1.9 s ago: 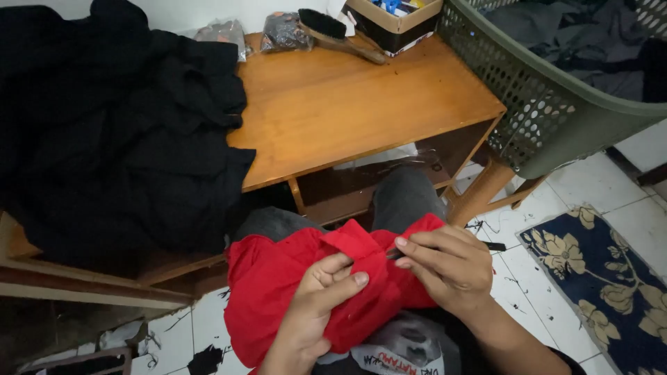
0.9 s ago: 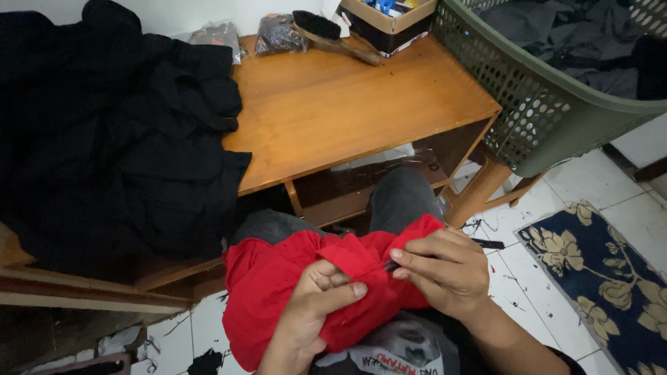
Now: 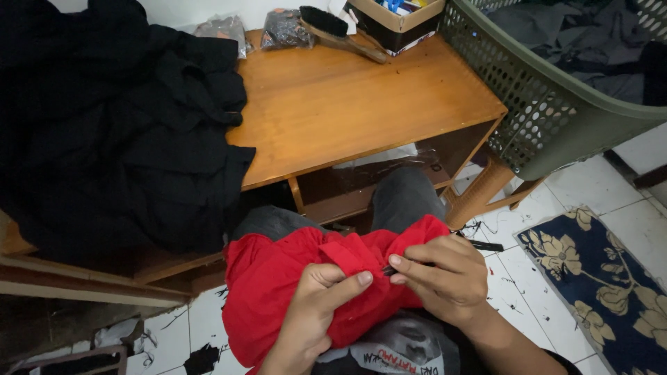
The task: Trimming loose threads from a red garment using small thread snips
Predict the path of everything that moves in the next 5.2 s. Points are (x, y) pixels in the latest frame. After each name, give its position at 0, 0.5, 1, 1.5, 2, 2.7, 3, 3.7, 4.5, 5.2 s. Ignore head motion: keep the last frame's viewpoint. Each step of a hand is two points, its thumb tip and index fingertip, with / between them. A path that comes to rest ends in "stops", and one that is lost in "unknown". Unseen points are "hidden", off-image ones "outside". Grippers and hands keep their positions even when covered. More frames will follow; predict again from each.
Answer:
left hand: (371, 276)/(376, 276) (372, 277)/(383, 267) (373, 275)/(380, 270) (374, 274)/(355, 298) (381, 279)/(361, 304) (381, 277)/(357, 303) (381, 276)/(361, 302) (381, 276)/(359, 301) (381, 282)/(374, 302) (378, 280)/(353, 309)
right hand: (391, 273)/(392, 261) (394, 268)/(396, 262) (399, 266)/(400, 262) (399, 280)/(393, 265) (397, 280)/(391, 275) (396, 281)/(390, 276) (393, 279)/(390, 275) (402, 272)/(393, 275) (402, 272)/(397, 265) (400, 280)/(391, 265)

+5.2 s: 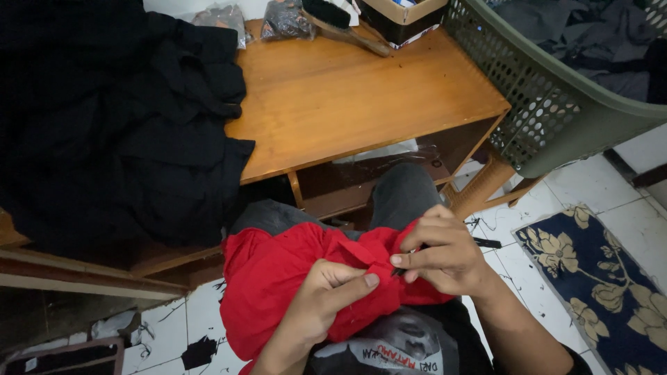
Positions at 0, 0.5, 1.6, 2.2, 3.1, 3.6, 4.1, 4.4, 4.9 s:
left hand: (378, 278)/(353, 306) (378, 279)/(358, 307) (380, 275)/(382, 294) (379, 275)/(371, 298) (381, 277)/(377, 297) (383, 280)/(385, 291) (383, 278)/(380, 296) stops
right hand: (401, 278)/(393, 263) (399, 277)/(394, 265) (396, 271)/(393, 271) (394, 275)/(391, 272) (399, 274)/(393, 272) (402, 289)/(390, 273) stops

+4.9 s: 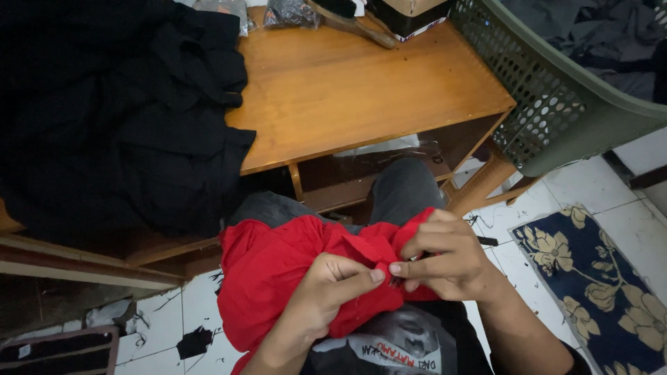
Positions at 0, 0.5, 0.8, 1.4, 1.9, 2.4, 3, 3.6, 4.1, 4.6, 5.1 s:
left hand: (385, 273)/(385, 290) (385, 274)/(388, 285) (384, 273)/(388, 281) (383, 274)/(386, 285) (383, 273)/(385, 288) (382, 270)/(382, 286) (381, 273)/(383, 282) (381, 274)/(388, 276) stops

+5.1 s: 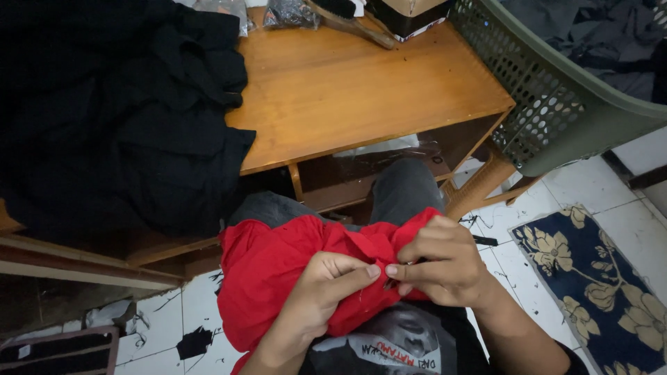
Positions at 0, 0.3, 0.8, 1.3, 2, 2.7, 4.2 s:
small thread snips: (395, 280) (397, 278) (399, 275) (405, 271) (401, 273) stops
right hand: (394, 283)/(388, 272) (397, 281)/(390, 273) (405, 274)/(395, 269) (409, 277)/(404, 265) (400, 277)/(393, 269) stops

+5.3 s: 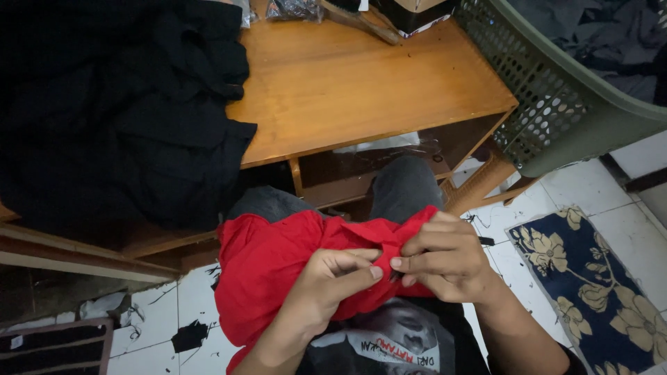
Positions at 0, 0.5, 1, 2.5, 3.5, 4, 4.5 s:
small thread snips: (400, 272) (400, 272) (401, 272) (401, 274) (397, 276) (398, 276) (455, 276)
right hand: (398, 273)/(393, 269) (398, 272)/(395, 268) (399, 277)/(398, 269) (402, 280)/(398, 270) (400, 280)/(394, 269) (400, 279)/(395, 270) (459, 283)/(437, 265)

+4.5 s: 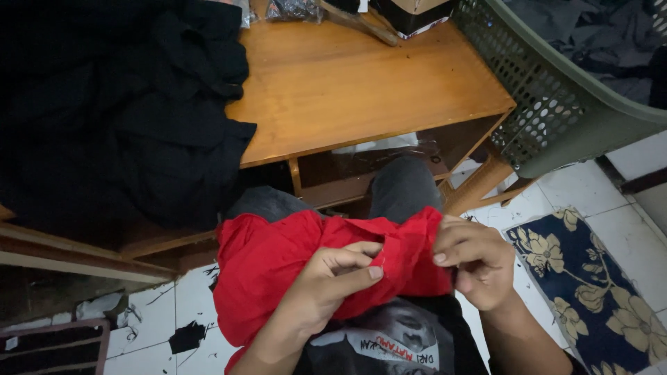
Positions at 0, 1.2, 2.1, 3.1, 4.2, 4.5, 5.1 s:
red garment: (306, 264) (306, 263) (322, 255) (327, 259) (310, 261) (305, 261) (302, 261)
small thread snips: (454, 275) (476, 280) (428, 250) (467, 211) (454, 215) (443, 237) (414, 258)
left hand: (382, 271)/(386, 268) (373, 261)/(373, 263) (366, 272)/(364, 277) (342, 291)/(341, 290) (360, 260)/(344, 265) (358, 269)/(355, 255) (358, 267)/(352, 257)
right hand: (459, 282)/(436, 265) (446, 275)/(447, 279) (381, 254)/(383, 245) (437, 204)/(427, 206) (425, 219)/(436, 183) (440, 246)/(435, 223) (411, 262)/(415, 254)

